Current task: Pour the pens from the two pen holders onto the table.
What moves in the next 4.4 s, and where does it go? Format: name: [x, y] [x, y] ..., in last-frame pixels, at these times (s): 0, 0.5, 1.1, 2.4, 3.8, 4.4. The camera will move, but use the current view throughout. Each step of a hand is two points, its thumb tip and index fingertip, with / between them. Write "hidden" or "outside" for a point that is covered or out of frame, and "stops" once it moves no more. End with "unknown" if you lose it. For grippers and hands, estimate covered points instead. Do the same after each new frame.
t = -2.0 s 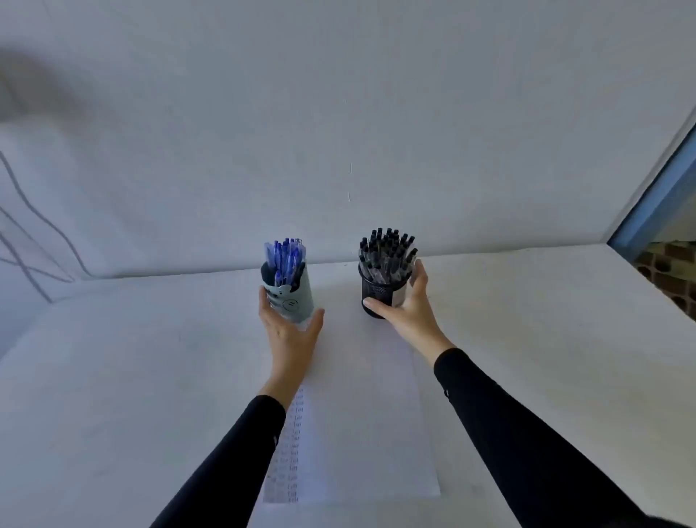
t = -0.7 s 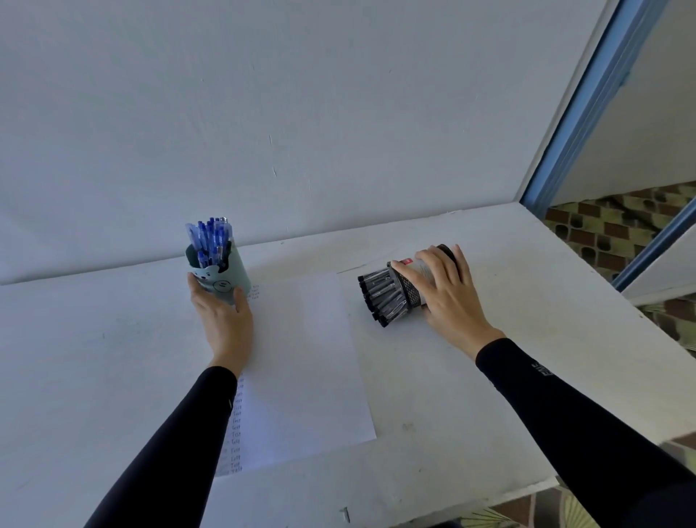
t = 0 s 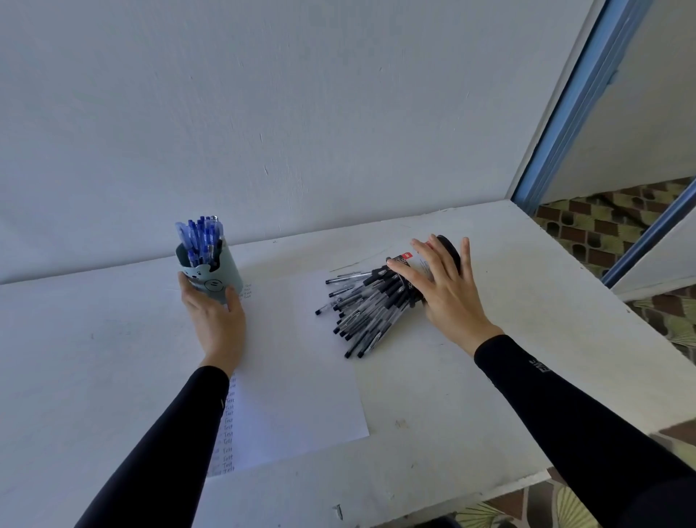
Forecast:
black mesh pen holder: [426, 265] [439, 257] [450, 239] [307, 257] stops
teal bear pen holder: [211, 272] [211, 273] [210, 273] [172, 286] [48, 364] [12, 365]
bunch of black pens: [368, 308] [374, 310] [386, 316] stops
bunch of blue pens: [200, 238] [201, 238] [200, 238] [169, 253] [124, 371] [132, 370]
left hand: [228, 292]/[181, 276] [228, 291]/[180, 273] [237, 286]/[188, 278] [199, 304]/[150, 276] [22, 395]/[52, 340] outside/[26, 336]
right hand: [447, 286]/[396, 253] [463, 280]/[410, 248] [454, 265]/[450, 215] [264, 319]/[260, 307] [252, 340]/[255, 308] [253, 340]/[255, 307]

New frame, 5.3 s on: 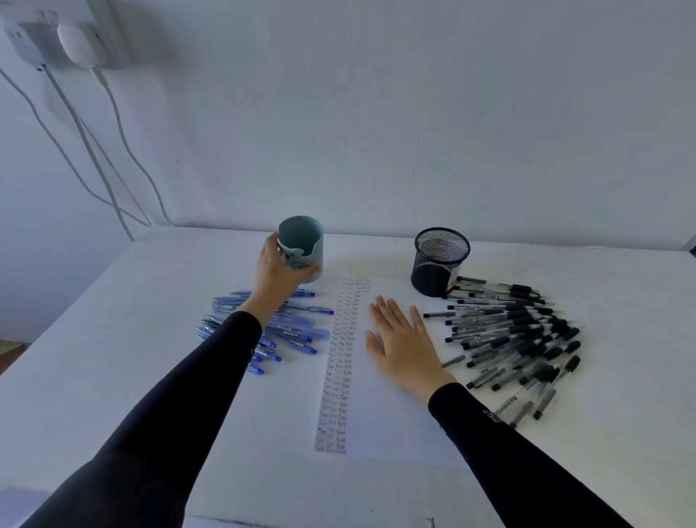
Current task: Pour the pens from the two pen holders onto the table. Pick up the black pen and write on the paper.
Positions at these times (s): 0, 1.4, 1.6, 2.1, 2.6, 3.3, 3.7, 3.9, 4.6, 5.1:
white paper with handwriting: [397, 370] [425, 390] stops
black pen: hidden [444, 290] [439, 295] [399, 292] [410, 296] [390, 286] [387, 283] stops
left hand: [317, 268]/[287, 236] [353, 350]/[355, 302] [350, 360]/[351, 311] [321, 329]/[329, 299] [314, 312]/[321, 301] [323, 337]/[345, 324] stops
right hand: [372, 332]/[374, 300] [415, 291]/[429, 279] [411, 293]/[427, 290] [387, 275]/[366, 287] [363, 289]/[373, 303] [361, 294]/[371, 310] [357, 295]/[367, 308] [357, 294]/[370, 309] [355, 298]/[368, 312] [359, 296]/[374, 306]

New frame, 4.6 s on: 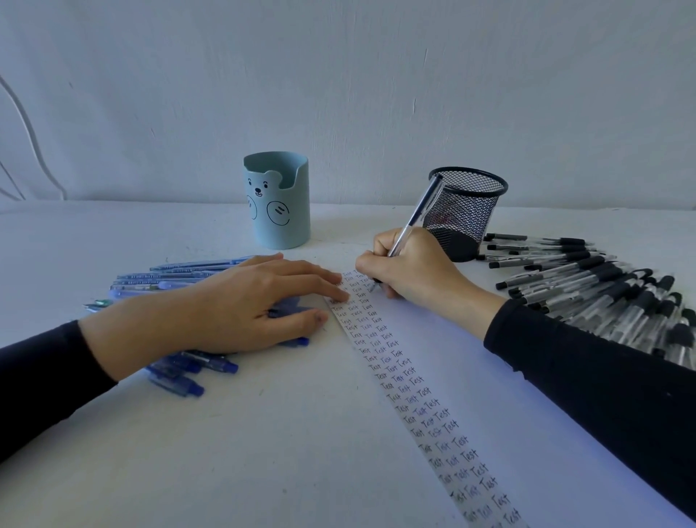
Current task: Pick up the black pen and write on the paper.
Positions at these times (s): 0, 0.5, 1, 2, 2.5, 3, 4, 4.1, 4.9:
black pen: [410, 226] [412, 224] [411, 224] [391, 179] [381, 219] [394, 259] [377, 129] [282, 56] [163, 234]
black pen: hidden hidden hidden hidden hidden hidden [518, 233] [539, 198] [467, 174]
left hand: [325, 312]/[353, 296] [325, 312]/[352, 294] [325, 311]/[352, 294] [327, 295]/[348, 290] [263, 257]/[260, 251] [263, 294]/[280, 271] [324, 168]/[325, 154] [248, 109]/[248, 106] [182, 236]/[150, 236]
right hand: [361, 260]/[383, 276] [365, 256]/[389, 271] [367, 257]/[393, 271] [383, 181]/[362, 181] [368, 213]/[348, 217] [388, 249]/[359, 247] [516, 227]/[505, 229] [537, 191]/[527, 186] [441, 198]/[456, 193]

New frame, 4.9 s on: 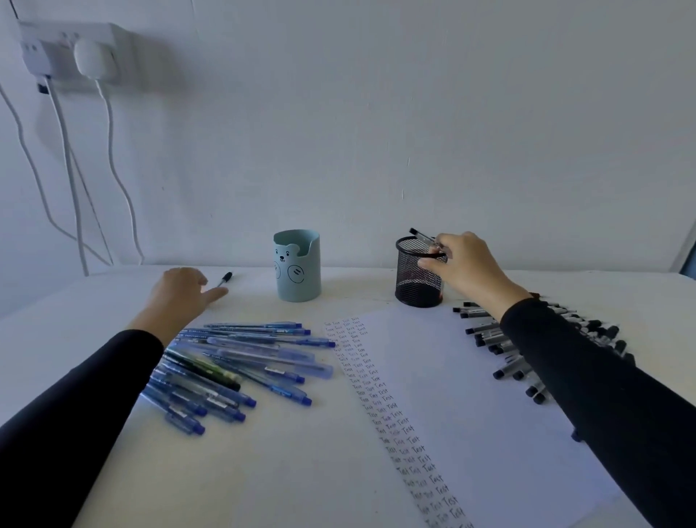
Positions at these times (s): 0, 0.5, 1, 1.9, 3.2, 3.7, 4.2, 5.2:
teal bear pen holder: [297, 266] [316, 267] [322, 270] stops
black pen: [437, 245] [456, 265] [422, 259] [398, 293] [394, 290] [393, 290] [394, 290] [410, 269]
left hand: [225, 291]/[202, 291] [320, 281]/[293, 258] [289, 295]/[287, 286] [284, 306]/[283, 297] [311, 329]/[310, 302] stops
right hand: [419, 262]/[431, 259] [435, 221]/[426, 258] [415, 249]/[382, 279] [364, 303]/[375, 320] [362, 308]/[378, 322] [363, 311]/[379, 323] [365, 310]/[381, 323] [370, 275]/[382, 305]

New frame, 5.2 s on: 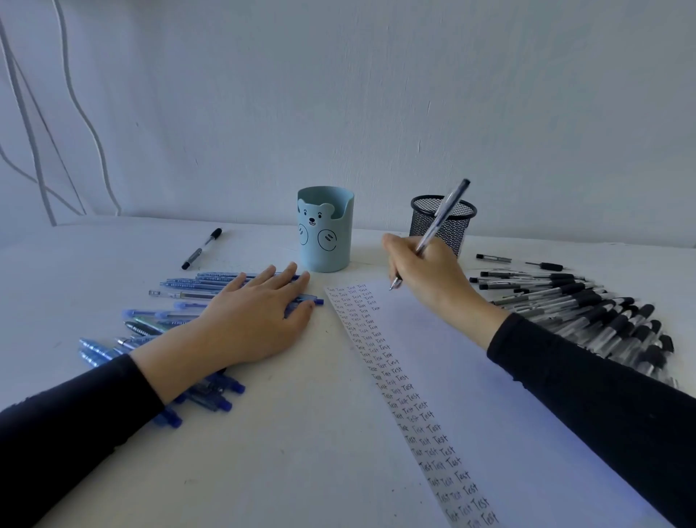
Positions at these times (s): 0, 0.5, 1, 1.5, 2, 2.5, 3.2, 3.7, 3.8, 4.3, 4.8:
black pen: [432, 232] [396, 254] [381, 306] [403, 307] [365, 179] [204, 238] [205, 243] [203, 249] stops
black pen: [522, 262] [522, 262] [522, 262] [515, 260] [531, 211] [402, 252] [448, 249] [433, 269] [426, 264] [416, 263] [414, 263]
left hand: [312, 299]/[312, 266] [307, 297]/[306, 266] [304, 294]/[303, 267] [370, 306]/[375, 279] [327, 216]/[336, 197] [202, 249]/[202, 259] [216, 251]/[204, 254] [278, 263]/[276, 263] [294, 278]/[299, 268] [309, 290]/[306, 272] [305, 290]/[307, 270]
right hand: [383, 237]/[395, 272] [385, 256]/[380, 256] [388, 296]/[371, 279] [523, 260]/[505, 260] [534, 201]/[527, 203] [393, 248]/[388, 259] [410, 215]/[389, 258] [365, 278]/[386, 301] [365, 282]/[395, 302] [371, 282]/[389, 303] [370, 284]/[389, 304]

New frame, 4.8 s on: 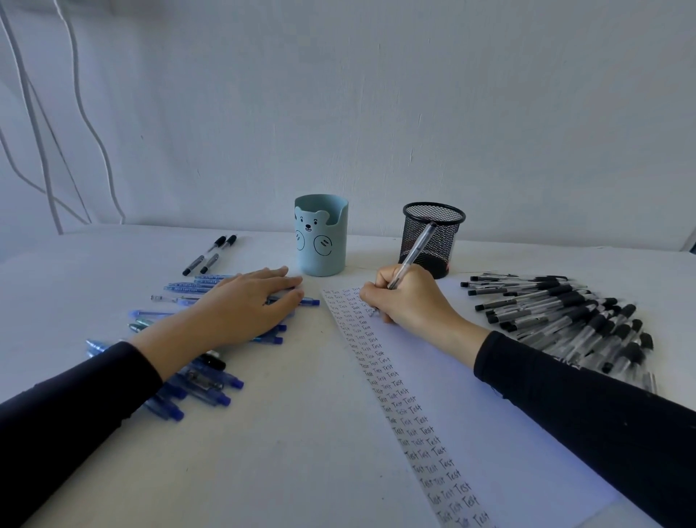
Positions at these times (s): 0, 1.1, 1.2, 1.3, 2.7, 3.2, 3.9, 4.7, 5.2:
black pen: [405, 267] [409, 266] [406, 266] [407, 266] [386, 323] [393, 322] [198, 250] [201, 247] [194, 253]
black pen: hidden hidden hidden hidden hidden [508, 278] [413, 283] [436, 250] [409, 265]
left hand: [301, 292]/[304, 274] [302, 291]/[305, 274] [301, 292]/[305, 274] [301, 292]/[305, 274] [304, 273]/[297, 255] [377, 331]/[368, 317] [199, 245]/[187, 258] [216, 241]/[213, 241] [325, 319]/[332, 292]
right hand: [364, 287]/[381, 306] [371, 286]/[390, 303] [370, 286]/[389, 304] [371, 284]/[388, 303] [449, 262]/[437, 269] [489, 265]/[487, 274] [364, 296]/[384, 268] [424, 216]/[391, 239] [365, 284]/[389, 299]

